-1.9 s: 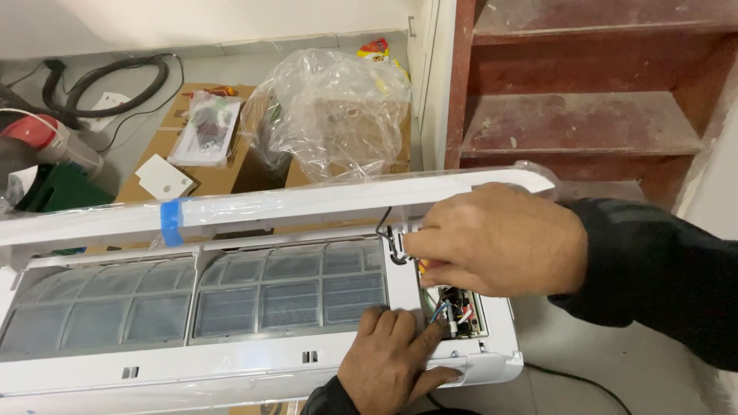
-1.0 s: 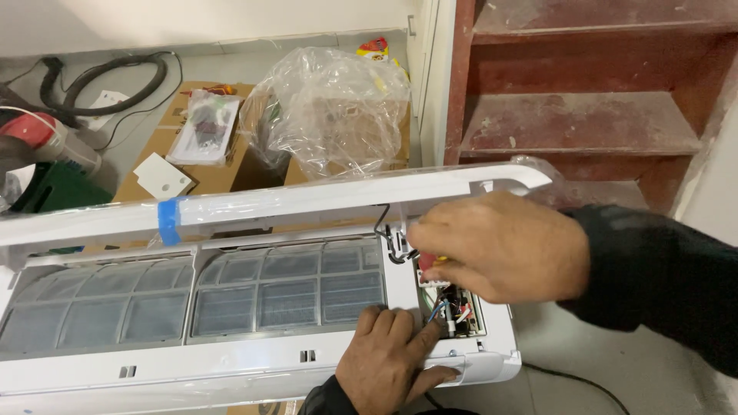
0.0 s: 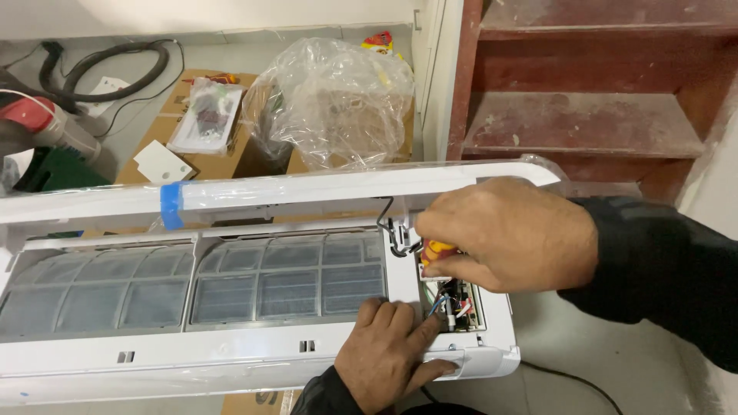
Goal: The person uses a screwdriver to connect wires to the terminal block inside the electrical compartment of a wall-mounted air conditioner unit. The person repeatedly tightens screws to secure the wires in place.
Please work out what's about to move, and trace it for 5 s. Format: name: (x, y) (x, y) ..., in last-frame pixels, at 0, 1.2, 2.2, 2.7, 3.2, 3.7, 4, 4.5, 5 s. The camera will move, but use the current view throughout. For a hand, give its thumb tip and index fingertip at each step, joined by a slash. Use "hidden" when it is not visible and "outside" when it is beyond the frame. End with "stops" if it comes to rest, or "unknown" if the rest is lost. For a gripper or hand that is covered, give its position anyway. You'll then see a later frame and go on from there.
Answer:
red and yellow screwdriver: (436, 250) (567, 278) (509, 318) (500, 334) (518, 336) (528, 343) (523, 311) (528, 345) (536, 350)
white air conditioner front panel: (283, 193) (280, 229) stops
cable end with colored wires: (437, 304) (445, 310) (455, 311) (452, 311) (459, 316) (462, 317) (462, 311) (460, 315) (453, 315)
left hand: (451, 368)/(439, 317) (453, 321)/(438, 296) (445, 315)/(446, 309) (445, 318)/(448, 319) (447, 321)/(445, 321) (454, 327)/(451, 324) (449, 317)/(447, 312) stops
right hand: (437, 280)/(431, 246) (521, 282)/(542, 273) (473, 318)/(474, 293) (463, 327)/(470, 310) (487, 338)/(484, 311) (471, 312)/(481, 310) (484, 319)/(496, 307) (470, 316)/(475, 316) (473, 332)/(468, 316)

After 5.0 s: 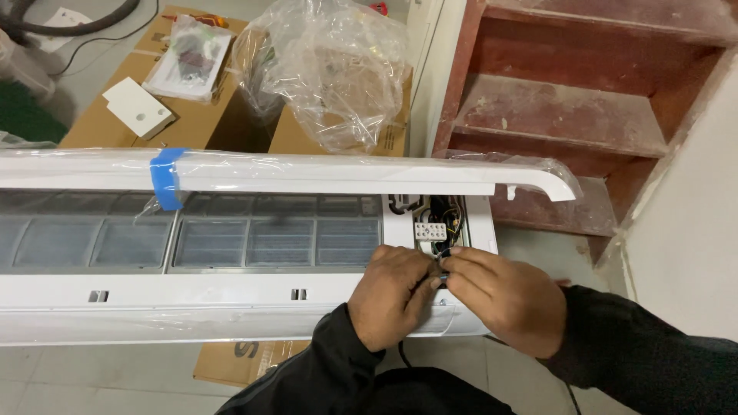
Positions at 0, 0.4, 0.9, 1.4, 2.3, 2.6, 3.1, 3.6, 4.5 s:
red and yellow screwdriver: (512, 314) (518, 318) (521, 318) (503, 272) hidden hidden (473, 248) (543, 293) hidden
cable end with colored wires: (442, 277) (446, 279) (447, 280) (447, 274) (427, 263) (430, 263) (433, 257) (428, 254) (426, 250)
left hand: (437, 282)/(436, 275) (438, 285)/(438, 273) (436, 290)/(435, 285) (434, 282)/(433, 276) (421, 271)/(417, 269) (427, 272)/(426, 270) (422, 257)/(417, 262) (417, 255)/(415, 258) (413, 244)/(408, 255)
right hand: (459, 293)/(456, 277) (454, 278)/(462, 283) (453, 284)/(464, 290) (466, 273)/(470, 267) (452, 265)/(439, 255) (446, 266)/(442, 261) (450, 247)/(446, 227) (513, 244)/(508, 238) (397, 350)/(397, 326)

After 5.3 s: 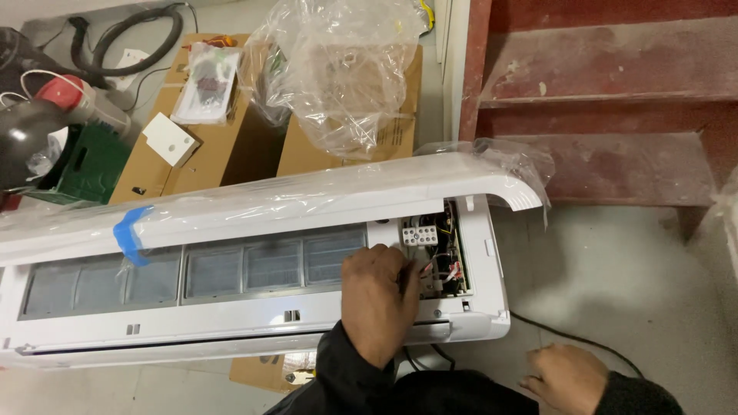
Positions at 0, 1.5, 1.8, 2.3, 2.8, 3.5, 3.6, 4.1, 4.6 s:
red and yellow screwdriver: hidden hidden hidden hidden (472, 236) hidden hidden hidden (522, 234)
cable end with colored wires: (424, 265) (403, 257) (412, 263) (417, 262) (420, 258) (423, 261) (422, 263) (419, 259) (411, 260)
right hand: (525, 385)/(547, 383) (415, 255)/(408, 246) (413, 249)/(405, 235) (440, 239)/(439, 228) (447, 239)/(441, 225) (435, 252)/(425, 237) (429, 248)/(420, 227) (440, 276)/(426, 241) (431, 272)/(418, 257)

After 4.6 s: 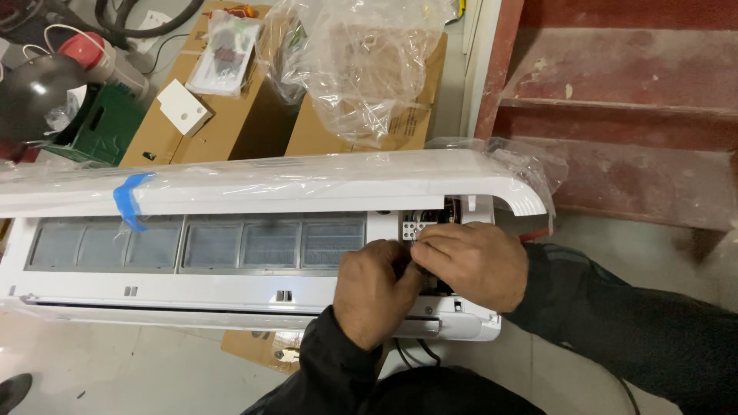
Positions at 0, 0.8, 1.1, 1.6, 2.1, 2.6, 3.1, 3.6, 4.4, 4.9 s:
red and yellow screwdriver: (530, 236) (473, 220) (470, 224) (470, 220) (468, 226) (467, 227) (466, 230) (466, 229) (475, 212) hidden
white air conditioner front panel: (259, 187) (259, 187) (259, 187) (259, 187) (259, 187) (259, 187) (259, 187) (259, 187) (275, 152) (272, 172)
cable end with colored wires: (412, 250) (416, 255) (419, 254) (422, 249) (422, 257) (423, 258) (424, 262) (427, 263) hidden hidden
left hand: (419, 262)/(408, 261) (406, 251)/(401, 253) (407, 247)/(398, 254) (416, 253)/(403, 258) (416, 258)/(407, 264) (417, 260)/(408, 264) (424, 266)/(407, 260) (418, 261)/(409, 263) (421, 255)/(410, 262) (410, 256)/(405, 257)
right hand: (431, 264)/(419, 248) (441, 226)/(435, 186) (443, 232)/(435, 196) (439, 229)/(434, 191) (436, 233)/(428, 196) (434, 234)/(431, 198) (434, 235)/(429, 199) (435, 232)/(432, 204) (410, 197)/(423, 201) (373, 230)/(400, 227)

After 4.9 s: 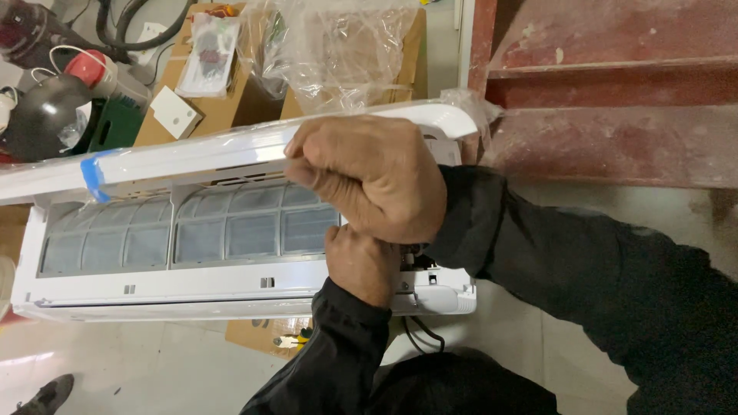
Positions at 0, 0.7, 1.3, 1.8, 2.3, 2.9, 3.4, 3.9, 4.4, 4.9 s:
white air conditioner front panel: (233, 151) (236, 147) (244, 124) (251, 124) (255, 140) (259, 128) (264, 132) (266, 135) (265, 131) (262, 121)
left hand: (389, 233)/(384, 235) (395, 227)/(380, 197) (391, 229)/(383, 232) (387, 231)/(381, 235) (395, 213)/(373, 171) (395, 241)/(386, 238) (402, 247)/(395, 232) (407, 238)/(395, 201) (399, 237)/(387, 235) (391, 242)/(383, 238)
right hand: (291, 179)/(325, 180) (253, 226)/(252, 202) (289, 151)/(292, 161) (293, 151)/(297, 150) (330, 205)/(342, 183) (348, 211)/(338, 173) (335, 228)/(331, 166) (352, 213)/(342, 167) (354, 213)/(376, 172) (380, 195)/(378, 157)

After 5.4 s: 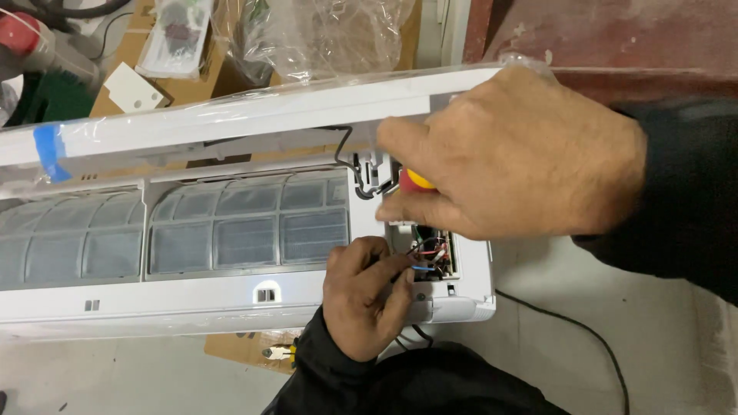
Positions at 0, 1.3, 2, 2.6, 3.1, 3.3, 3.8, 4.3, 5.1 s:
red and yellow screwdriver: (415, 181) (419, 181) (506, 226) (461, 253) (485, 225) (496, 212) hidden hidden hidden
white air conditioner front panel: (236, 115) (218, 110) (216, 176) stops
cable end with colored wires: (420, 265) (410, 270) (395, 256) (414, 258) (410, 255) (411, 254) (390, 234) (402, 244) (392, 253)
left hand: (406, 278)/(410, 260) (407, 279)/(406, 270) (401, 261)/(403, 259) (404, 263)/(401, 260) (398, 259)/(397, 260) (399, 257)/(401, 259) (406, 243)/(390, 239) (406, 268)/(394, 250) (394, 261)/(386, 253)
right hand: (402, 211)/(431, 151) (410, 206)/(409, 157) (428, 288)/(421, 274) (426, 259)/(437, 250) (438, 254)/(434, 244) (430, 268)/(428, 259) (413, 239)/(404, 231) (425, 223)/(399, 222) (417, 255)/(402, 246)

